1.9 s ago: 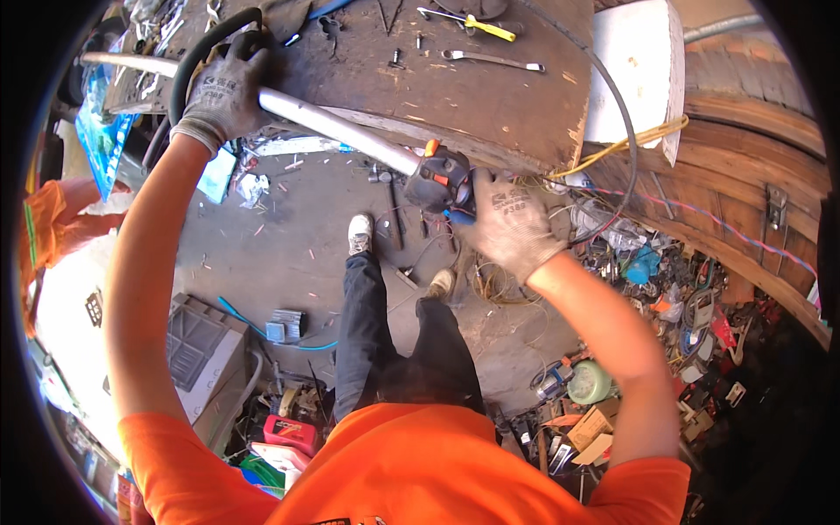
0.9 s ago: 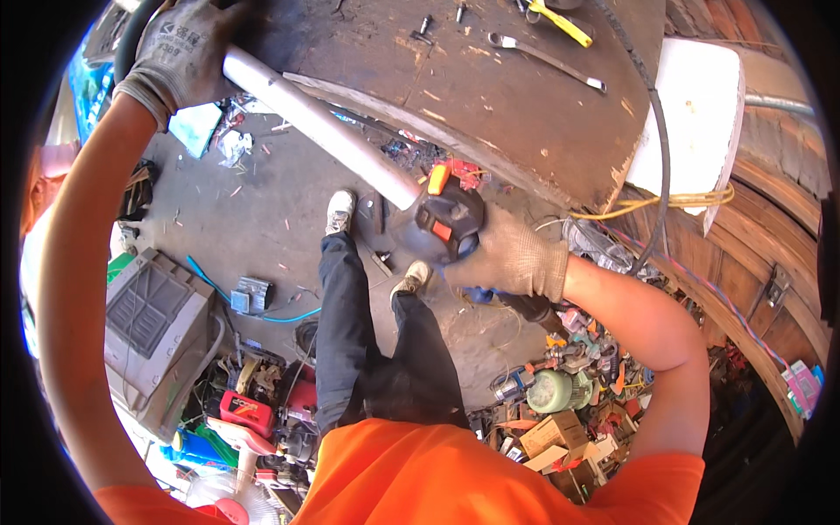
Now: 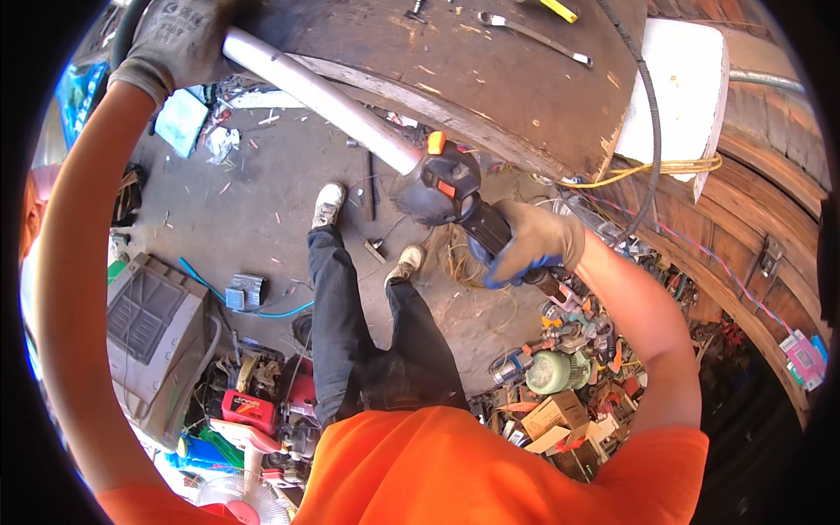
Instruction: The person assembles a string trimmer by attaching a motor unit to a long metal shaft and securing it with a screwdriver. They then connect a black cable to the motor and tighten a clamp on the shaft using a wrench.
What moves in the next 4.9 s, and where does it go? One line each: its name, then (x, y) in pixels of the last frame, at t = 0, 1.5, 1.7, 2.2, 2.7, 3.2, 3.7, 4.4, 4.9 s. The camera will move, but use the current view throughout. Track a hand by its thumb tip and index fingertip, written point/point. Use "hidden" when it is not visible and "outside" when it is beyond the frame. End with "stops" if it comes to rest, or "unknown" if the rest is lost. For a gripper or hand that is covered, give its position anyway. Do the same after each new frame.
string trimmer metal shaft with handles: (315, 94) (352, 91) (341, 73) outside (299, 31) (335, 67) (288, 49) (286, 50) (276, 52)
large screwdriver with black and yellow handle: hidden hidden hidden hidden (384, 236) (572, 321) (576, 296) (580, 296) (582, 293)
left hand: (233, 60)/(247, 9) (278, 47)/outside (305, 53)/outside outside (310, 45)/outside (345, 64)/(365, 22) (357, 56)/(266, 48) (345, 45)/(354, 57) (340, 51)/(353, 67)
right hand: (497, 279)/(479, 257) (521, 256)/(553, 224) (519, 345)/(544, 327) (386, 203)/(393, 199) (383, 228)/(382, 232) (566, 349)/(583, 328) (577, 325)/(583, 295) (586, 319)/(588, 292) (587, 313)/(590, 283)

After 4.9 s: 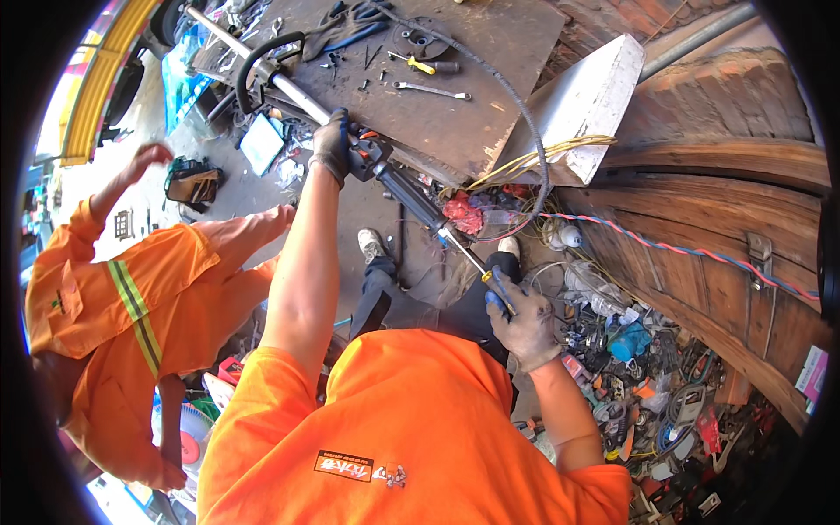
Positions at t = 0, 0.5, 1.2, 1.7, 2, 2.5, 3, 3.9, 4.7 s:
string trimmer metal shaft with handles: (310, 106) (316, 101) (320, 107) (326, 108) (329, 107) (336, 107) (340, 109) (328, 109) (336, 108)
large screwdriver with black and yellow handle: (488, 278) (487, 261) (496, 295) (499, 97) (408, 69) (388, 93) (392, 99) (425, 118) (409, 127)
left hand: (344, 110)/(351, 119) (352, 108)/(357, 115) (356, 112)/(362, 126) (349, 95)/(358, 116) (349, 97)/(357, 114) (351, 100)/(360, 115) (356, 103)/(358, 120) (344, 94)/(354, 112) (352, 95)/(358, 110)
right hand: (495, 300)/(497, 272) (490, 280)/(487, 260) (498, 317)/(501, 297) (416, 97)/(437, 73) (352, 71)/(368, 62) (325, 98)/(324, 91) (340, 104)/(337, 98) (382, 62)/(381, 94) (338, 84)/(349, 107)

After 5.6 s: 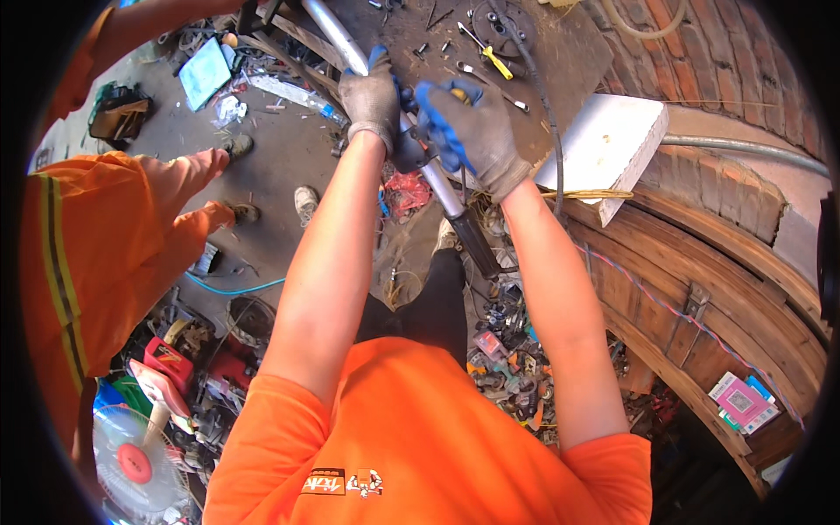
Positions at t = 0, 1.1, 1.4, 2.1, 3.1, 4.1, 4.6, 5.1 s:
string trimmer metal shaft with handles: (354, 59) (346, 53) (349, 52) (347, 56) (348, 62) (360, 70) (366, 83) (362, 84)
large screwdriver with black and yellow handle: (459, 118) (473, 45) (469, 51) stops
left hand: (385, 50)/(384, 74) (383, 54)/(377, 74) (380, 45)/(384, 69) (382, 54)/(385, 77) (377, 60)/(377, 71) (383, 65)/(382, 72) (396, 73)/(385, 100) (460, 174)/(427, 164)
right hand: (424, 87)/(429, 111) (439, 120)/(450, 88) (386, 168)/(417, 120) (391, 169)/(405, 126) (399, 178)/(412, 145) (427, 195)/(422, 158) (435, 212)/(454, 151) (423, 209)/(427, 200)

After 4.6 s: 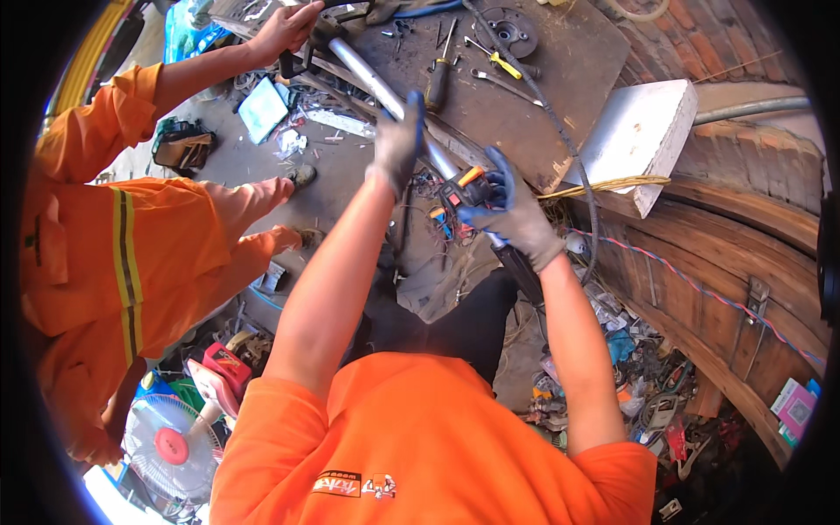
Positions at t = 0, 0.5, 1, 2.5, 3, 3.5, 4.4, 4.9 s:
string trimmer metal shaft with handles: (391, 105) (389, 106) (387, 104) (336, 113) (347, 95) (344, 98) (354, 89) (342, 107)
left hand: (417, 94)/(415, 119) (487, 180)/(458, 175) (484, 170)/(464, 174) (367, 114)/(355, 152) (365, 78)/(379, 108) (385, 95)/(370, 141) (359, 59)/(349, 103) (338, 67)/(328, 113)
right hand: (466, 218)/(482, 159) (460, 219)/(467, 211) (457, 220)/(464, 220) (434, 279)/(455, 239) (455, 267)/(491, 225) (479, 284)/(499, 249) (488, 264)/(516, 236) (476, 287)/(497, 262)

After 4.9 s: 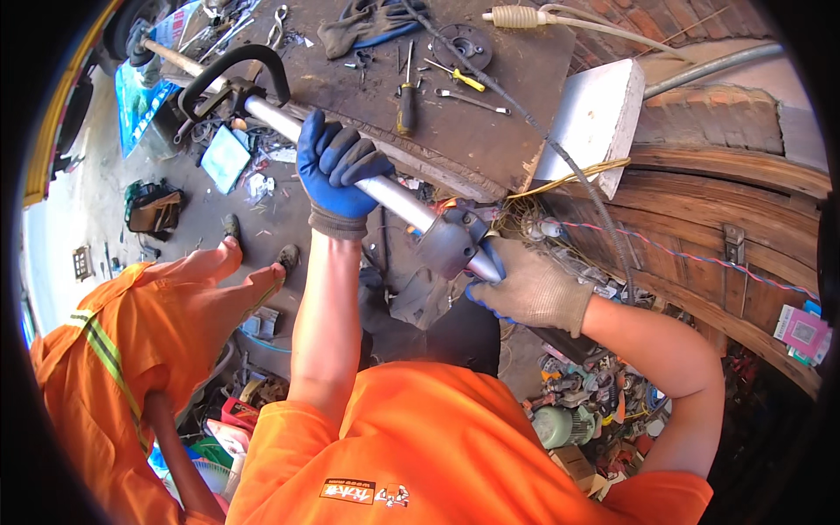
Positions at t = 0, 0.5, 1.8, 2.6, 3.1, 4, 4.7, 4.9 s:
large screwdriver with black and yellow handle: (406, 88) (403, 87) (425, 94) stops
small yellow-handled screwdriver: (457, 75) (457, 75) (457, 75) (489, 83) (521, 198) (481, 180) (466, 178) (487, 188)
left hand: (316, 113)/(315, 159) (319, 120)/(320, 163) (321, 114)/(322, 154) (333, 106)/(331, 148) (328, 110)/(326, 150) (328, 112)/(327, 150) stops
right hand: (480, 290)/(492, 264) (414, 125)/(417, 98) (445, 115)/(463, 103) (515, 105)/(514, 91) (553, 236)/(551, 200) (469, 199)/(466, 206) (464, 177)/(476, 229) (463, 189)/(478, 197)

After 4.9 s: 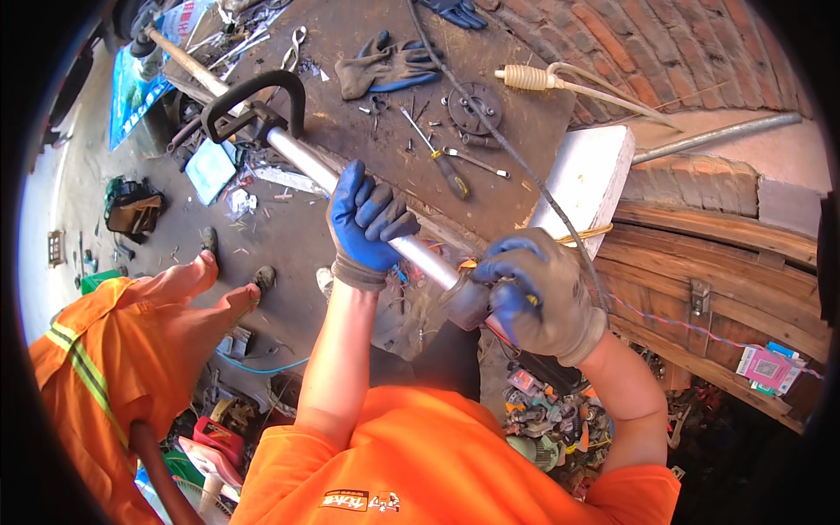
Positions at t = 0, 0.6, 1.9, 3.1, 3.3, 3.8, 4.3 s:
string trimmer metal shaft with handles: (352, 197) (364, 195) (376, 195) (362, 187) (368, 183) (377, 188) (372, 181)
small yellow-handled screwdriver: (522, 298) (456, 124) (428, 121) stops
left hand: (355, 164)/(353, 207) (366, 151)/(357, 196) (362, 141)/(375, 165) (324, 71)/(286, 62) (316, 67)/(291, 77) (316, 66)/(291, 64) (285, 65)/(265, 84)
right hand: (495, 288)/(499, 287) (459, 142)/(465, 118) (470, 316)/(480, 251) (496, 295)/(463, 267) (489, 270)/(484, 281) (513, 318)/(522, 293) (534, 322)/(543, 293)

